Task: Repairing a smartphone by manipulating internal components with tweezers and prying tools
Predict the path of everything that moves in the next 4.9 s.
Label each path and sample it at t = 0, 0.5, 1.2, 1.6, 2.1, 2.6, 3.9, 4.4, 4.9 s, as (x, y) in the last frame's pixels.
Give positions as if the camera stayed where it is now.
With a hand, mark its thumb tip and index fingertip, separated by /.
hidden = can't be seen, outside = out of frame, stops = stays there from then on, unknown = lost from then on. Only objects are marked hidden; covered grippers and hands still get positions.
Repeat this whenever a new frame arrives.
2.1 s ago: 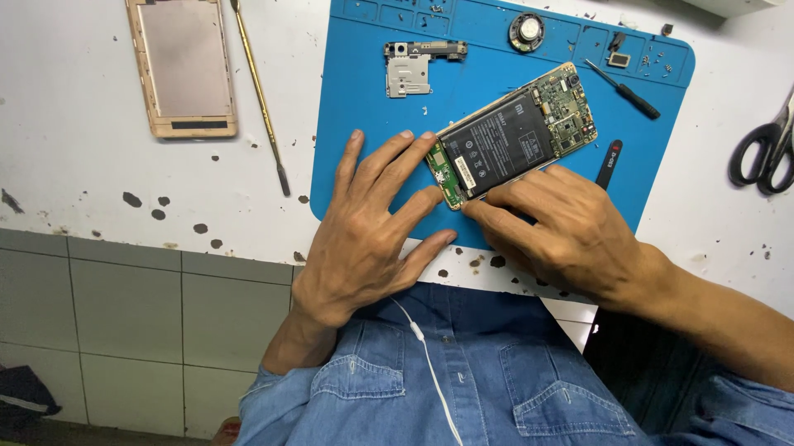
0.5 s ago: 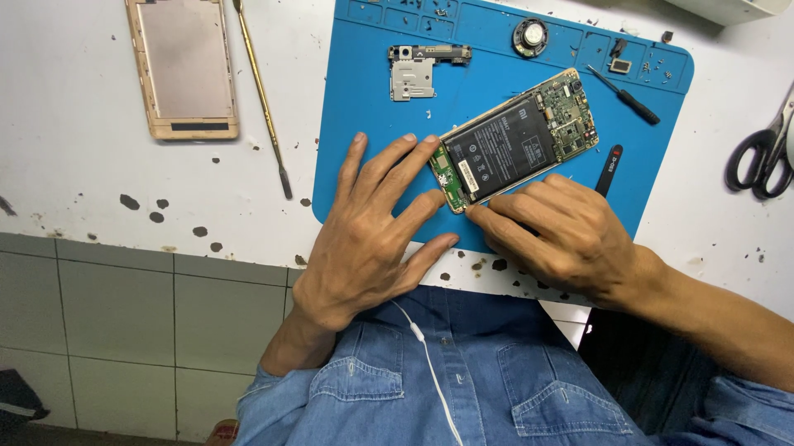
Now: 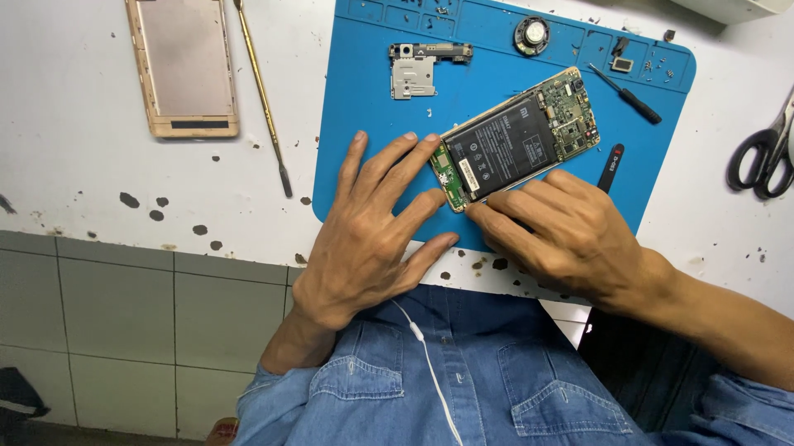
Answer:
thin black coaxial antenna cable: hidden hidden hidden hidden hidden (507, 195) hidden hidden (532, 180)
left hand: (459, 234)/(439, 199) (459, 234)/(438, 204) (459, 237)/(437, 201) (458, 234)/(439, 202) (459, 235)/(464, 205) (461, 237)/(465, 205) (520, 226)/(537, 185) (524, 225)/(538, 180) (482, 218)/(484, 194)
right hand: (485, 214)/(469, 207) (482, 211)/(475, 208) (488, 220)/(469, 210) (490, 209)/(466, 203) (498, 213)/(489, 196) (564, 189)/(549, 185) (581, 162)/(577, 140) (596, 156)/(597, 149) (582, 163)/(583, 159)

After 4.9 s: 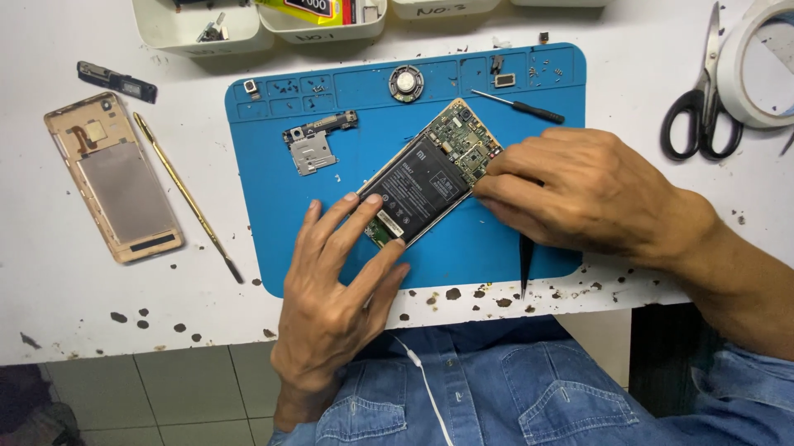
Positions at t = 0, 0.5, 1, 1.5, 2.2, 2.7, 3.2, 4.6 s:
thin black coaxial antenna cable: (442, 218) (442, 220) (441, 219) (439, 222) (441, 227) (445, 231) (443, 233) (444, 250)
left hand: (406, 265)/(399, 244) (385, 256)/(372, 246) (382, 246)/(372, 234) (380, 255)/(382, 238) (381, 245)/(376, 244) (392, 257)/(385, 254) (388, 260)/(383, 256) (375, 270)/(363, 257)
right hand: (483, 191)/(484, 186) (486, 202)/(485, 190) (490, 199)/(484, 187) (491, 196)/(484, 186) (491, 209)/(487, 202) (491, 211)/(493, 202) (497, 208)/(501, 204) (490, 247)/(488, 241)

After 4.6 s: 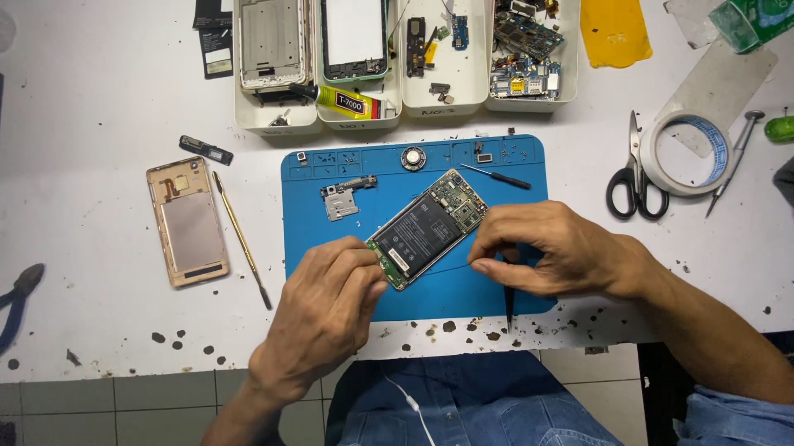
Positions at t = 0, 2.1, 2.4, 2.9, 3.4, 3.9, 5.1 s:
thin black coaxial antenna cable: (440, 270) (413, 234) (416, 246) (415, 243) (408, 235) (390, 210) (390, 212)
left hand: (387, 283)/(378, 276) (376, 235)/(365, 235) (372, 233)/(360, 235) (377, 234)/(364, 232) (375, 232)/(357, 230) (369, 225)/(356, 215) (385, 303)/(381, 291)

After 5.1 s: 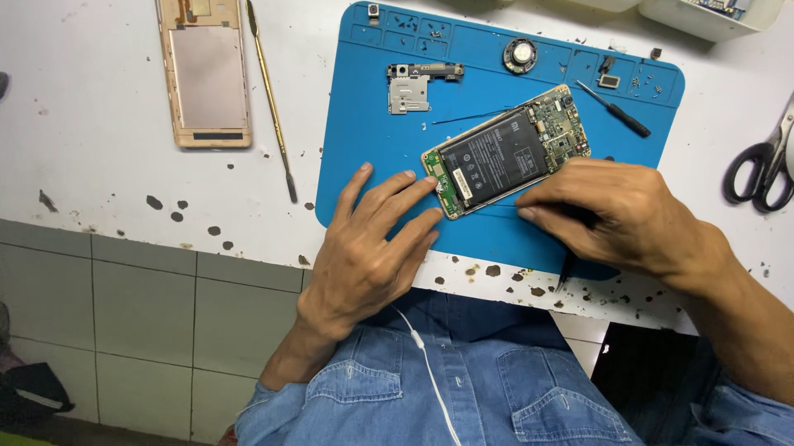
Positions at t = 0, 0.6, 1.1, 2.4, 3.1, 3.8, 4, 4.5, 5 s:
thin black coaxial antenna cable: (489, 206) (486, 212) (506, 236) (523, 206) (522, 206) (520, 209) (520, 208) (508, 201) (505, 204)
left hand: (437, 227)/(438, 211) (441, 232)/(440, 213) (508, 221)/(512, 216) (457, 240)/(451, 221) (486, 234)/(483, 232) (484, 235)/(478, 233) (481, 235)/(477, 235) (461, 229)/(459, 224) (456, 233)/(451, 228)
right hand: (520, 218)/(519, 208) (515, 220)/(514, 212) (509, 249)/(517, 221) (559, 175)/(563, 182) (560, 174)/(561, 180) (560, 175)/(561, 181) (558, 174)/(562, 181) (549, 179)/(552, 185) (544, 185)/(544, 186)

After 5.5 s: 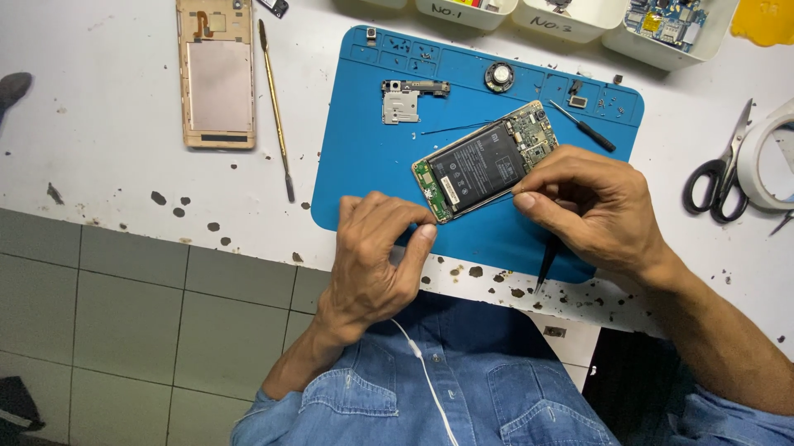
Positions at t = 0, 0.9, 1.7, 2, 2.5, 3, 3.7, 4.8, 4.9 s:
thin black coaxial antenna cable: (483, 206) (486, 202) (486, 203) (489, 203) (497, 205) (472, 231) (456, 215) (449, 219) (450, 220)
left hand: (429, 225)/(430, 233) (428, 226)/(430, 223) (426, 225)/(440, 223) (434, 223)/(432, 212) (465, 227)/(456, 225) (466, 232)/(462, 231) (443, 218)/(439, 203) (431, 218)/(426, 215) (432, 219)/(427, 218)
right hand: (518, 198)/(519, 195) (518, 177)/(525, 186) (520, 176)/(527, 184) (526, 181)/(532, 189) (537, 170)/(539, 187) (488, 254)/(480, 229) (470, 222)/(467, 215) (463, 228)/(456, 218) (462, 228)/(457, 219)

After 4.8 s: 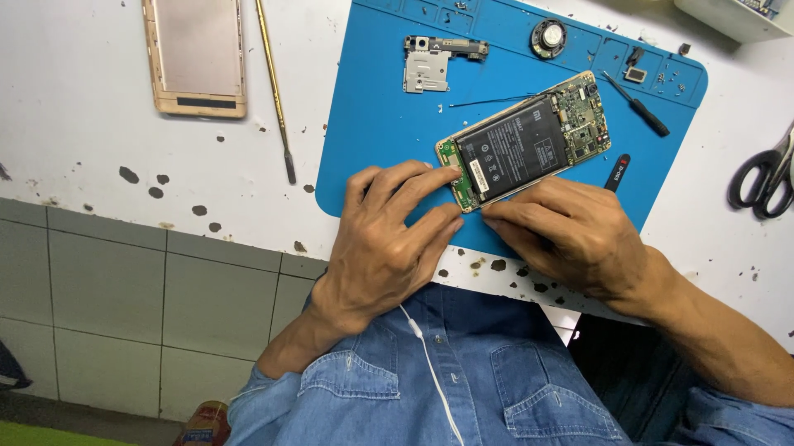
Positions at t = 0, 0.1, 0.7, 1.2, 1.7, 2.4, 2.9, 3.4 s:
thin black coaxial antenna cable: (478, 211) (479, 211) (479, 210) (479, 209) (481, 210) (481, 211) (486, 212) (517, 233)
left hand: (459, 210)/(455, 207) (460, 211)/(455, 211) (460, 212)/(456, 208) (451, 210)/(469, 209) (447, 206)/(469, 201) (451, 202)/(468, 202) (450, 200)/(474, 203) (453, 207)/(479, 203)
right hand: (493, 222)/(487, 210) (492, 221)/(489, 211) (487, 222)/(490, 213) (489, 221)/(488, 214) (487, 221)/(485, 211) (488, 220)/(489, 211) (493, 226)/(494, 214) (555, 260)/(562, 231)

